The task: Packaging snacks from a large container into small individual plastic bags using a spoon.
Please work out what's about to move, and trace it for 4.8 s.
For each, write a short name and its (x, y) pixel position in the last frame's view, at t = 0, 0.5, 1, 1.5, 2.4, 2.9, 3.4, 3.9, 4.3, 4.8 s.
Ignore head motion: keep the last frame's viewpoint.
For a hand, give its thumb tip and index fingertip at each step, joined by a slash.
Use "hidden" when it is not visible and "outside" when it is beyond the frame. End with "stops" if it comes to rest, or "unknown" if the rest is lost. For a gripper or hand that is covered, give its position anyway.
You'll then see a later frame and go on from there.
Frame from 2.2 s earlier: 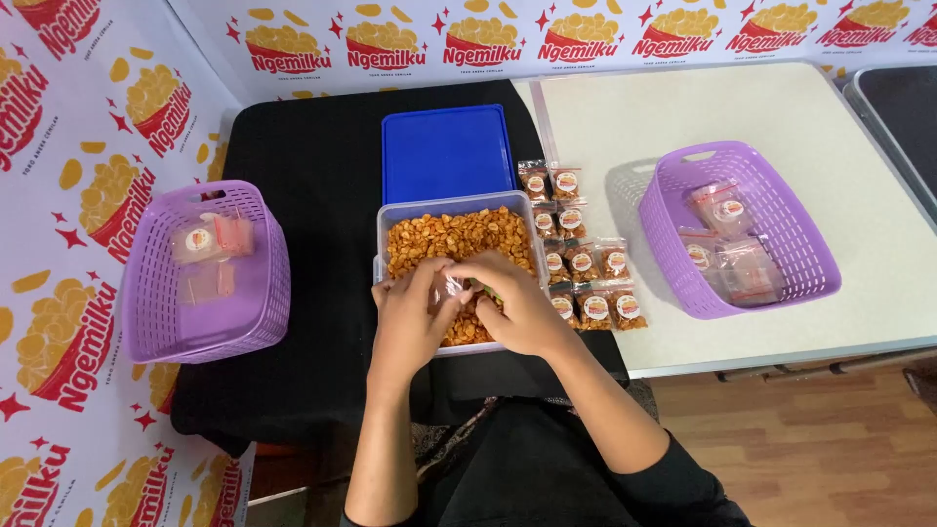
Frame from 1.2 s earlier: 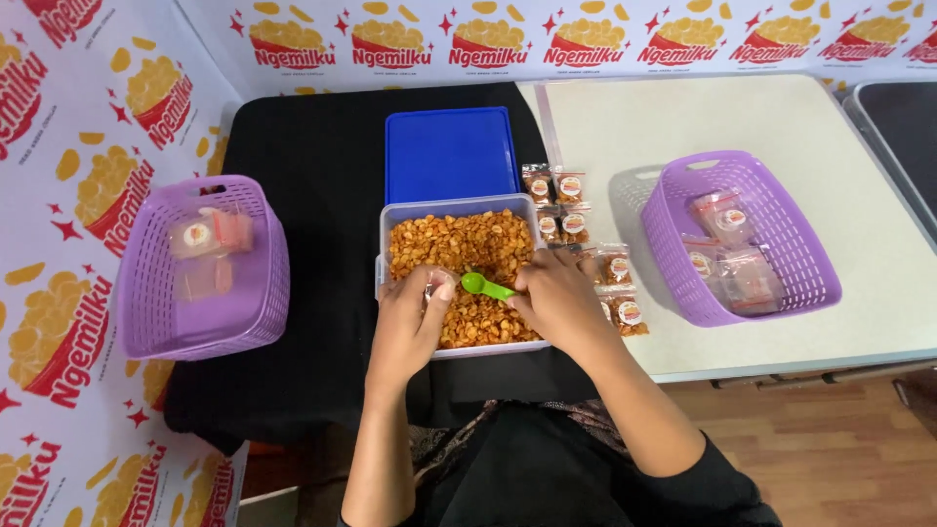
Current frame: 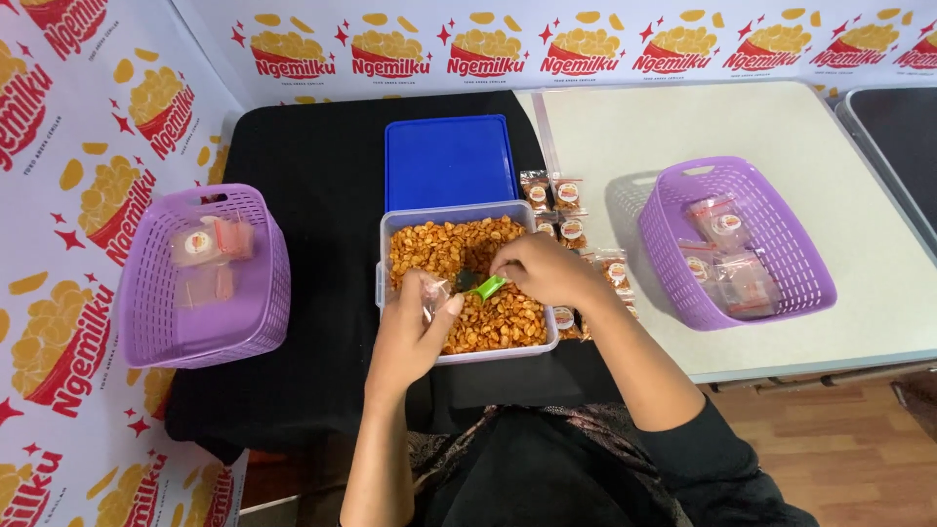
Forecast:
green plastic measuring spoon: (489, 287) (503, 269) (477, 276) (489, 243) (490, 291) (487, 284) (494, 267) (470, 281) (497, 234) (472, 256)
small clear zip bag with round sticker: (435, 299) (445, 300) (449, 304) (424, 296) (435, 292) (432, 296) (444, 299) (449, 304) (425, 283) (427, 284)
left hand: (458, 299)/(439, 300) (473, 310)/(450, 298) (473, 311)/(453, 304) (447, 288)/(436, 285) (452, 290)/(446, 286) (453, 290)/(448, 287) (470, 301)/(457, 289) (473, 310)/(461, 290) (437, 281)/(437, 271) (438, 283)/(438, 271)
right hand: (502, 266)/(492, 274) (532, 241)/(517, 249) (503, 257)/(488, 260) (512, 235)/(501, 226) (502, 278)/(489, 286) (503, 270)/(491, 277) (531, 253)/(511, 254) (487, 271)/(476, 263) (516, 239)/(505, 224) (482, 261)/(481, 261)

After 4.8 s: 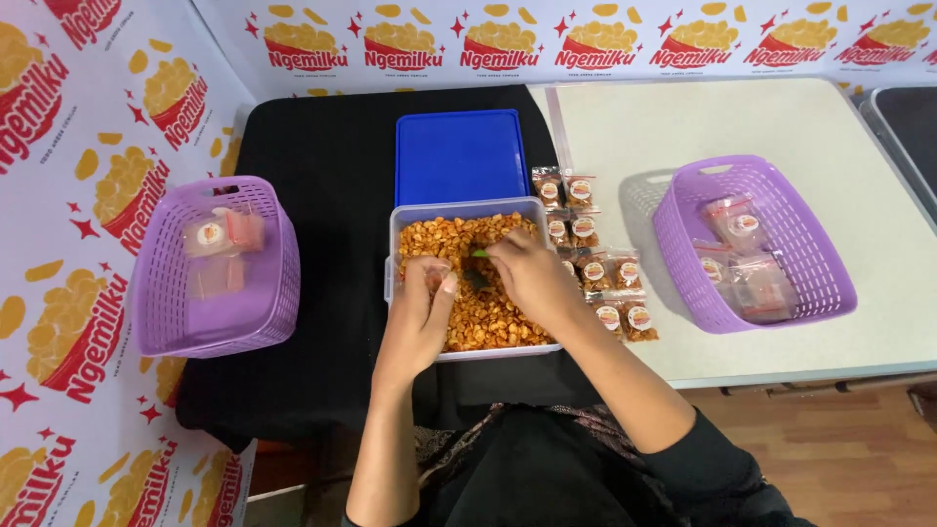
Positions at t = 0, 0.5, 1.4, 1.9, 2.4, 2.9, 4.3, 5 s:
green plastic measuring spoon: (482, 253) (485, 275) (496, 273) (495, 259) (474, 267) (492, 249) (496, 265) (478, 264)
small clear zip bag with round sticker: (436, 281) (438, 284) (445, 290) (452, 294) (452, 292) (431, 283) (442, 288) (440, 287)
left hand: (447, 280)/(447, 269) (452, 283)/(449, 273) (467, 291)/(454, 280) (477, 299)/(461, 285) (470, 298)/(460, 280) (438, 280)/(441, 265) (463, 285)/(451, 274) (458, 290)/(451, 282)
right hand: (491, 259)/(491, 259) (503, 272)/(495, 278) (521, 254)/(513, 269) (531, 237)/(519, 251) (500, 254)/(489, 252) (519, 246)/(513, 241) (525, 251)/(526, 268) (515, 276)/(508, 270)

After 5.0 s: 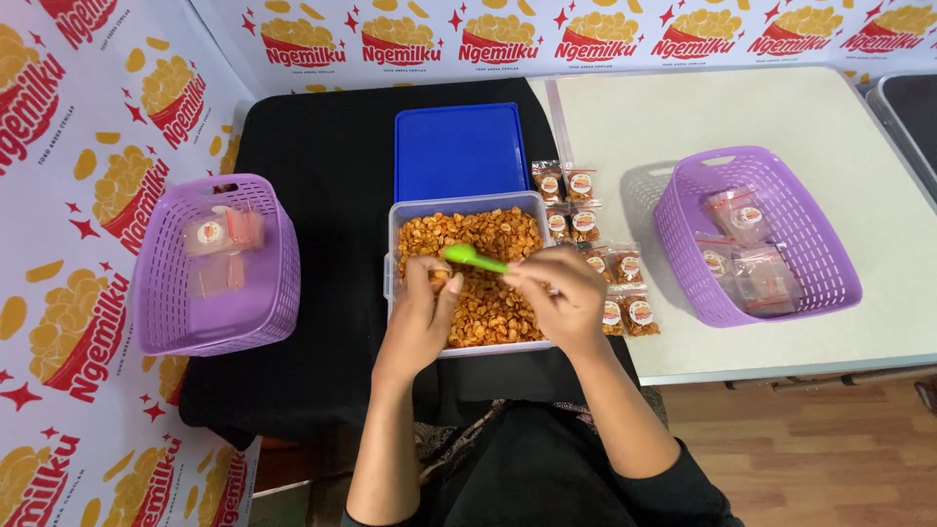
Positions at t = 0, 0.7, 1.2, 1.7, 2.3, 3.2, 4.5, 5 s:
green plastic measuring spoon: (476, 259) (501, 280) (502, 269) (502, 282) (475, 278) (482, 290) (495, 246) (497, 271)
small clear zip bag with round sticker: (439, 283) (452, 291) (446, 293) (443, 295) (451, 293) (458, 301) (414, 299) (420, 302)
left hand: (457, 286)/(450, 278) (463, 288)/(453, 273) (456, 291)/(441, 287) (458, 286)/(444, 278) (468, 294)/(449, 280) (476, 305)/(459, 286) (423, 294)/(419, 290) (438, 295)/(422, 292)
right hand: (513, 271)/(507, 265) (520, 266)/(517, 271) (537, 256)/(533, 267) (529, 270)/(528, 280) (504, 271)/(494, 271) (515, 273)/(506, 282) (515, 249)/(504, 245) (519, 255)/(506, 260)

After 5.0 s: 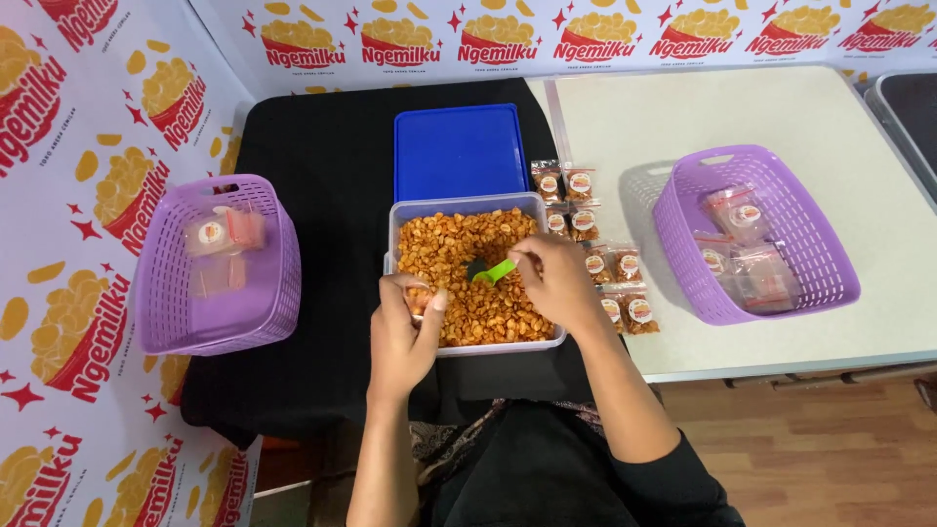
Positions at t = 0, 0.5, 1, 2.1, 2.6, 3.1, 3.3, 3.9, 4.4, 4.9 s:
green plastic measuring spoon: (496, 271) (505, 271) (464, 288) (488, 270) stops
small clear zip bag with round sticker: (420, 302) (456, 303) (448, 302) (487, 311) (497, 317) (487, 323) stops
left hand: (438, 295)/(422, 292) (473, 306)/(457, 290) (468, 303)/(445, 287) (509, 317)/(486, 295) (479, 298)/(492, 313) (488, 297)/(489, 311) (482, 297)/(482, 310) stops
right hand: (519, 254)/(506, 260) (547, 255)/(533, 259) (500, 289)/(487, 286) (500, 294)/(491, 291) (500, 298)/(496, 300) (498, 319)/(492, 315) (491, 327)/(495, 318) (496, 308)/(483, 270) (497, 307)/(483, 277) (502, 308)/(482, 283)

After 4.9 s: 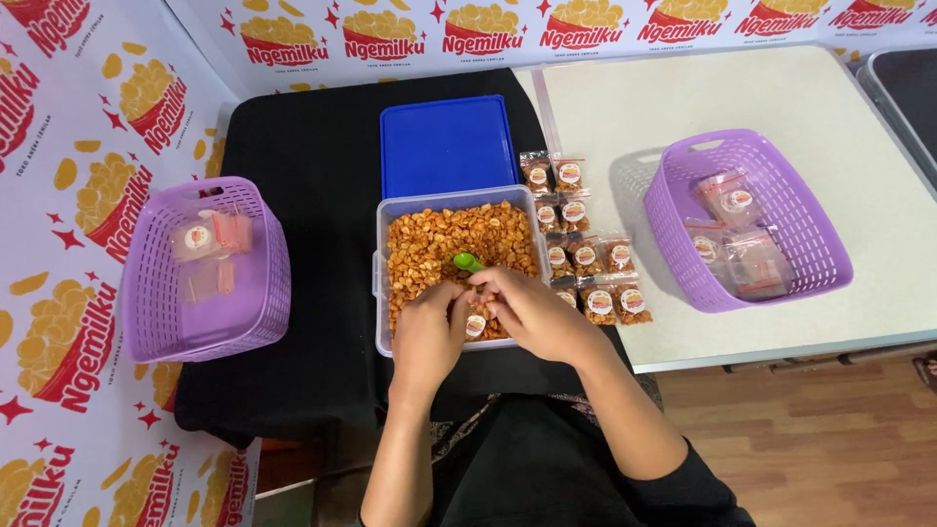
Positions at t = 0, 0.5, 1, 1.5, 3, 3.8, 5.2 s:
small clear zip bag with round sticker: (476, 319) (469, 315) (468, 316) (466, 315) (464, 317) (609, 212) (605, 216)
left hand: (466, 292)/(467, 309) (460, 286)/(464, 300) (462, 292)/(461, 304) (463, 292)/(464, 302) (456, 300)/(455, 307) (442, 296)/(447, 273) (432, 301)/(444, 292)
right hand: (494, 305)/(473, 280) (477, 297)/(474, 297) (475, 301)/(479, 302) (479, 296)/(475, 296) (466, 329)/(468, 313) (606, 216)/(612, 214) (716, 229)/(736, 244)

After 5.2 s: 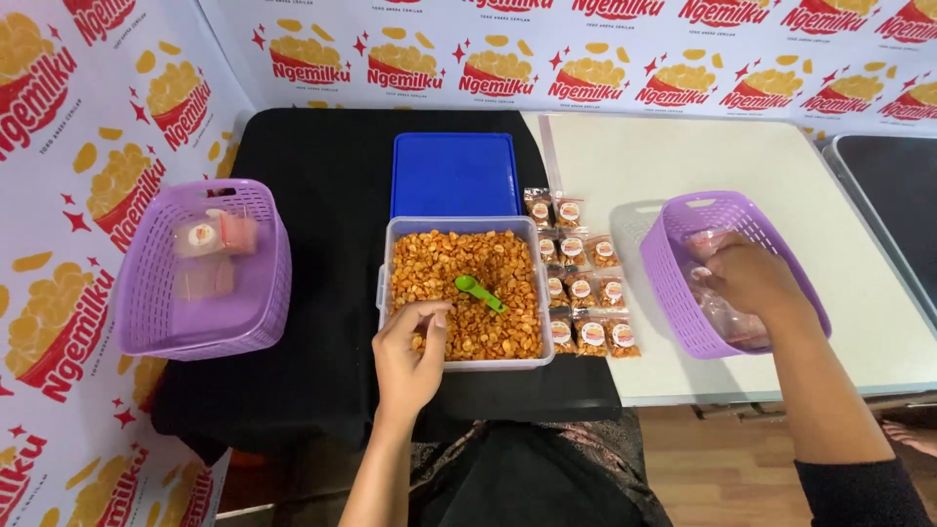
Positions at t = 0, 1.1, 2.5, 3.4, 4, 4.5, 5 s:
small clear zip bag with round sticker: hidden (722, 289) (460, 301) (456, 304) (454, 298) (455, 299) (432, 284)
left hand: (441, 315)/(450, 307) (435, 318)/(445, 311) (466, 295)/(476, 291) (474, 295)/(471, 285) (468, 312)/(468, 280) (482, 309)/(466, 278) (455, 284)/(440, 268)
right hand: (699, 275)/(716, 291) (720, 297)/(722, 266) (459, 313)/(468, 299) (470, 311)/(452, 306) (489, 315)/(459, 297) (493, 326)/(448, 291) (486, 297)/(488, 285)

